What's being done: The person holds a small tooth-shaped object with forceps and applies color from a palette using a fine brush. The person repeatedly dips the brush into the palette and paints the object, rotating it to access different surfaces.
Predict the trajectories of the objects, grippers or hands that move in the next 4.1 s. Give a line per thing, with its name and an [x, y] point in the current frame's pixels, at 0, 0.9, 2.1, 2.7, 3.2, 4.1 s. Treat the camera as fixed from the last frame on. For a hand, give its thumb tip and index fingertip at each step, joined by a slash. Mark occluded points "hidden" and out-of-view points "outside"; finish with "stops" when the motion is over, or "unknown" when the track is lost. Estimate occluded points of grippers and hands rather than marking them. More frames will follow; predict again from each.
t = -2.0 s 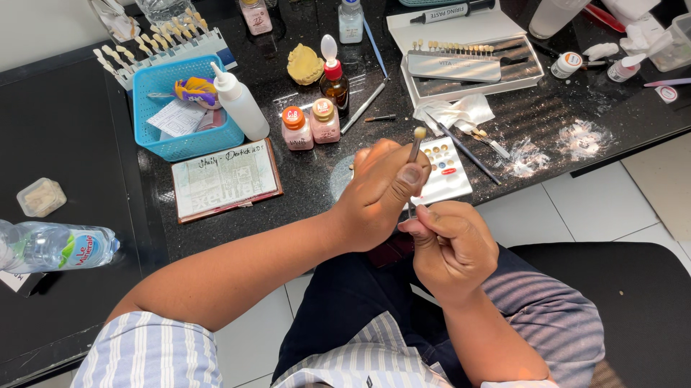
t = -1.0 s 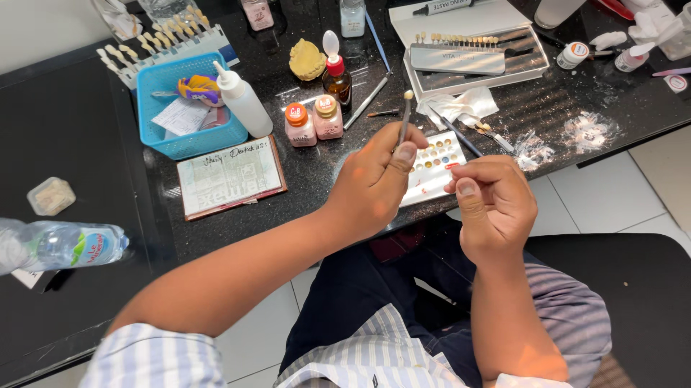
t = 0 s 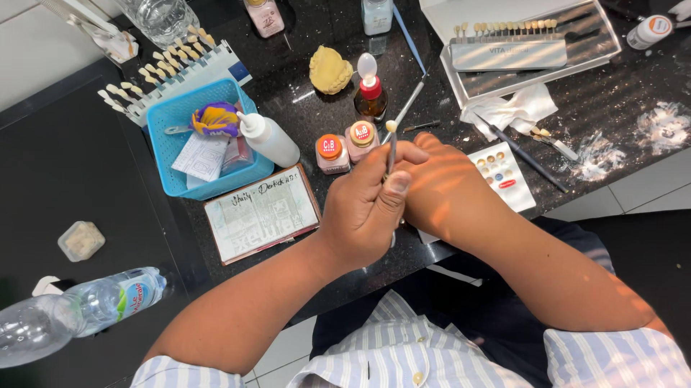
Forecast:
metal forceps: [391, 172] [420, 184] [429, 202] [433, 206] [427, 192] [427, 190]
small tooth crown: [391, 126] [433, 149] [449, 177] [453, 183] [448, 171] [431, 155]
single tooth shade tab: hidden [490, 173] [472, 178] [470, 182] [442, 147] [428, 147]
left hand: [404, 176]/[420, 158] [427, 194]/[441, 190] [439, 209]/[453, 205] [443, 213]/[457, 209] [442, 199]/[457, 180] [432, 198]/[457, 181]
right hand: [396, 197]/[396, 185] [496, 162]/[503, 156] [483, 177]/[505, 168] [482, 185]/[503, 172] [446, 146]/[441, 135] [463, 177]/[458, 144]

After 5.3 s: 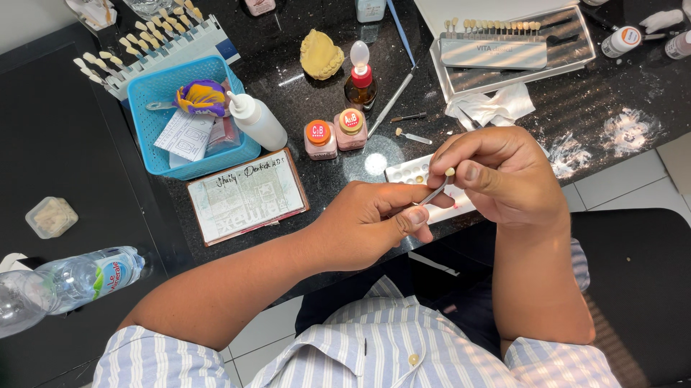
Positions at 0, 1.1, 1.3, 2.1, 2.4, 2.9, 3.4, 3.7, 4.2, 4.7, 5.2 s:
metal forceps: [425, 200] [419, 191] [420, 191] [399, 174] [410, 182] [456, 175] [462, 176] [479, 171] [448, 178] [410, 209] [417, 230]
small tooth crown: [450, 171] [441, 160] [441, 162] [425, 215] [401, 216] [428, 196] [421, 172] [405, 170] [402, 169] [398, 168] [406, 190]
left hand: [426, 212]/[448, 202] [418, 201]/[442, 179] [420, 201]/[438, 185] [402, 179]/[417, 176] [408, 184]/[421, 171] [418, 202]/[430, 184] [406, 175]/[416, 179] [392, 166]/[405, 177] [395, 174]/[406, 175] [385, 171]/[408, 167] [391, 190]/[412, 190]
right hand: [468, 172]/[446, 167] [458, 155]/[435, 157] [457, 158]/[436, 160] [429, 213]/[420, 204] [406, 218]/[407, 206] [427, 196]/[438, 183] [438, 202]/[472, 164] [471, 188]/[473, 161] [446, 205]/[463, 167] [447, 224]/[415, 171] [437, 257]/[414, 184]

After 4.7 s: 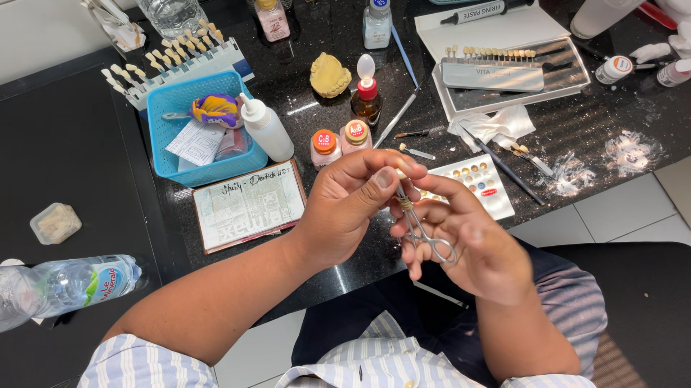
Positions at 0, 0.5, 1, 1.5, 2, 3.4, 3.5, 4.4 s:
metal forceps: [413, 218] [420, 240] [431, 266] [428, 278] [428, 279] [423, 286] stops
small tooth crown: [401, 174] [408, 194] [393, 186] [413, 207] [417, 215] [417, 224] stops
left hand: [387, 176]/[410, 173] [394, 192]/[414, 196] [377, 179]/[392, 192] [396, 201]/[400, 212] [401, 207]/[400, 218] [399, 215]/[399, 231] [399, 215]/[400, 231] unknown
right hand: [451, 232]/[418, 181] [441, 267]/[417, 196] [467, 334]/[407, 287] [477, 345]/[404, 283] [474, 345]/[414, 267] [454, 352]/[397, 291] [455, 351]/[398, 290] [459, 350]/[405, 283]

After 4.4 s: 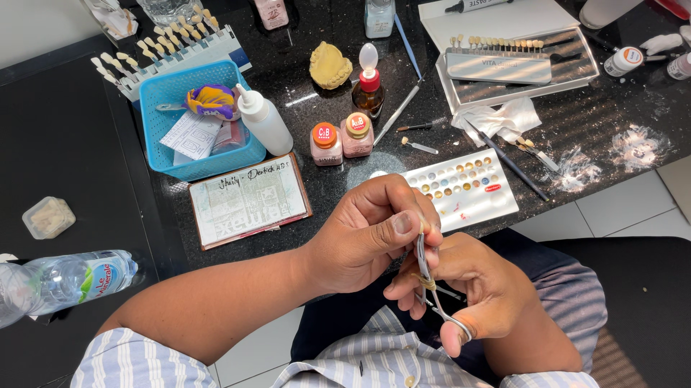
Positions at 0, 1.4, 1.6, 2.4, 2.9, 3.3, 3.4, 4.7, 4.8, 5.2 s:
metal forceps: [429, 285] [407, 247] [407, 247] [411, 257] [442, 249] [441, 251] [442, 249] [432, 272] [430, 268] [410, 217]
small tooth crown: [423, 225] [415, 197] [415, 198] [414, 205] [444, 188] [466, 216] [469, 214] [471, 261] [466, 233] [419, 170]
right hand: [463, 349]/[407, 280] [406, 295]/[383, 248] [404, 291]/[383, 248] [412, 305]/[396, 255] [464, 306]/[419, 261] [422, 298]/[409, 245] [417, 288]/[411, 240] [425, 282]/[436, 270] [426, 274]/[445, 269] [424, 260]/[439, 239]

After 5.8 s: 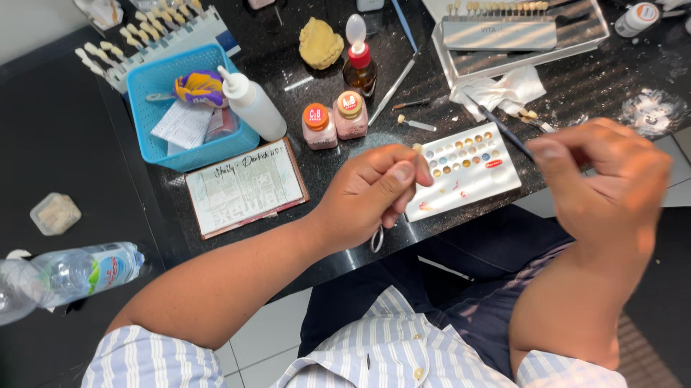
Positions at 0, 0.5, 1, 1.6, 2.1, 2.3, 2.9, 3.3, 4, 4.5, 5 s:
metal forceps: [396, 194] [367, 176] [384, 191] [391, 195] [398, 189] [392, 188] [393, 196] [393, 195] [391, 199] [390, 199] [386, 192]
small tooth crown: [417, 148] [363, 120] [398, 141] [409, 147] [407, 145] [405, 145] [407, 159] [407, 158] [401, 160] [400, 161] [392, 151]
fine brush with dark blue handle: [515, 140] [515, 140] [515, 136] [535, 132] [595, 126] [568, 118] [542, 123] [534, 125] [592, 115] [591, 116] [627, 125]
left hand: [405, 165]/[426, 184] [363, 143]/[386, 160] [389, 160]/[410, 177] [400, 163]/[418, 184] [401, 158]/[418, 171] [399, 158]/[417, 173] [400, 167]/[416, 185] [400, 168]/[417, 185] [397, 170]/[412, 187] [396, 171]/[411, 188] [390, 165]/[406, 178]
right hand: [533, 144]/[539, 142] [508, 56]/[510, 45] [517, 144]/[523, 137] [518, 133]/[540, 128] [592, 135]/[577, 124] [580, 129]/[557, 121] [518, 136]/[518, 132] [509, 135]/[508, 136] [555, 121]/[560, 121] [553, 119]/[562, 115] [602, 130]/[598, 130]

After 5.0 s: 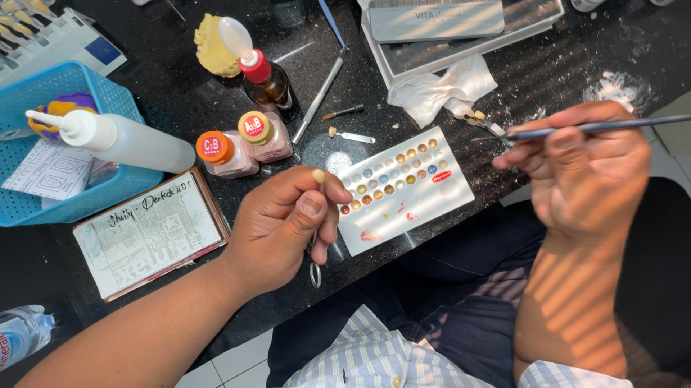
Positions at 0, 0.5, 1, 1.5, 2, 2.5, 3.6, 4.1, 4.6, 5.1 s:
metal forceps: [315, 226] [313, 230] [316, 234] [314, 231] [326, 220] [326, 218] [335, 204] [364, 210] [366, 231] [367, 234]
small tooth crown: [318, 175] [315, 180] [318, 186] [321, 178] [327, 168] [333, 157] [333, 139] [367, 140] [381, 170] [388, 178]
fine brush with dark blue handle: [588, 128] [569, 162] [564, 163] [566, 155] [566, 112] [469, 180] [477, 184] [532, 235] [515, 255] [516, 279]
left hand: [314, 195]/[341, 203] [311, 203]/[339, 209] [314, 206]/[341, 214] [315, 201]/[346, 207] [325, 192]/[356, 189] [320, 181]/[360, 180] [329, 165]/[357, 167] [364, 168]/[388, 177] [375, 190]/[398, 201] [380, 199]/[402, 199]
right hand: [561, 130]/[558, 127] [506, 169]/[537, 162] [499, 171]/[531, 165] [512, 167]/[538, 160] [546, 118]/[543, 120] [420, 153]/[444, 145] [390, 163]/[408, 136] [452, 195]/[477, 168] [442, 217]/[463, 192] [434, 226]/[457, 205]

